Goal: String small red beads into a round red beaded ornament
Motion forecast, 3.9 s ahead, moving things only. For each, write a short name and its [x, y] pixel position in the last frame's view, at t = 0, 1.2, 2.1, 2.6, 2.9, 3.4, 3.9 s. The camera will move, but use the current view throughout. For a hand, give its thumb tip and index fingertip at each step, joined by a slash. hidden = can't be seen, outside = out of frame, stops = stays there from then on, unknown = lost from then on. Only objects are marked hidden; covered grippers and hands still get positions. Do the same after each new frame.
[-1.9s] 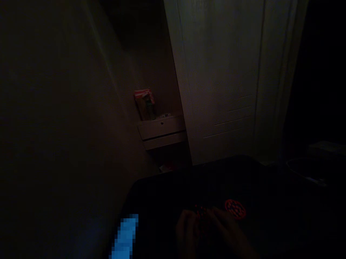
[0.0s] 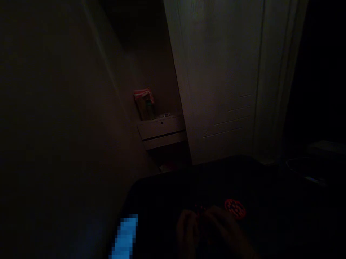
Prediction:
right hand: [205, 214]/[205, 220] [205, 213]/[207, 221] [210, 208]/[206, 204] [208, 212]/[203, 207] [210, 210]/[203, 206] [213, 207]/[208, 203] [202, 222]/[199, 219]

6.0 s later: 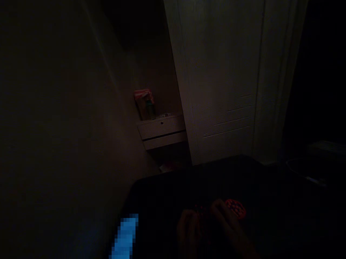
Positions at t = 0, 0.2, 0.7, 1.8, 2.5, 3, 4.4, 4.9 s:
right hand: [213, 208]/[210, 209] [215, 210]/[212, 209] [209, 209]/[207, 209] [208, 209]/[209, 214] [212, 205]/[207, 202] [207, 210]/[206, 211] [210, 208]/[207, 203] [212, 204]/[211, 211]

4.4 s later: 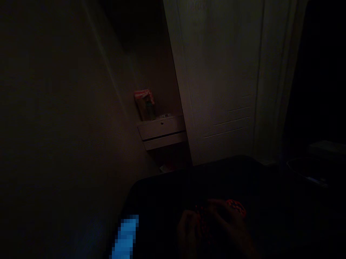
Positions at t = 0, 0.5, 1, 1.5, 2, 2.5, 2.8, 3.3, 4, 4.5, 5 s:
right hand: [210, 209]/[207, 204] [212, 205]/[212, 212] [212, 207]/[210, 209] [212, 205]/[210, 205] [210, 208]/[207, 205] [210, 206]/[208, 212] [212, 206]/[209, 212] [211, 205]/[211, 213] [209, 208]/[211, 214] [210, 211]/[207, 207] [209, 215]/[203, 208]

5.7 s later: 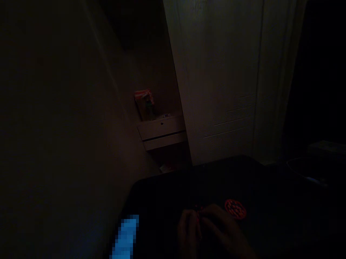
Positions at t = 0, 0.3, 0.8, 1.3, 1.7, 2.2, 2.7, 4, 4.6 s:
left hand: [195, 212]/[197, 220] [197, 212]/[199, 219] [197, 213]/[200, 219] [200, 216]/[200, 218] [195, 211]/[196, 219] [192, 211]/[192, 213] [193, 211]/[194, 217] stops
right hand: [204, 219]/[199, 217] [202, 222]/[198, 218] [204, 222]/[200, 224] [205, 218]/[203, 222] [214, 207]/[211, 210] [214, 209]/[213, 214] [210, 209]/[207, 211] [208, 210]/[210, 217] [212, 210]/[209, 213]

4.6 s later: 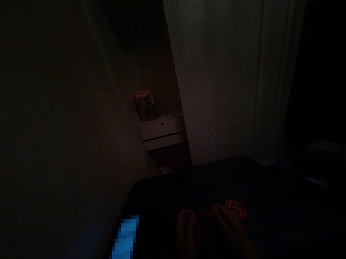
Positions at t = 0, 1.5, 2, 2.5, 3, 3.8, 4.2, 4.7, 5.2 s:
right hand: [212, 210]/[209, 214] [210, 211]/[209, 217] [209, 211]/[206, 210] stops

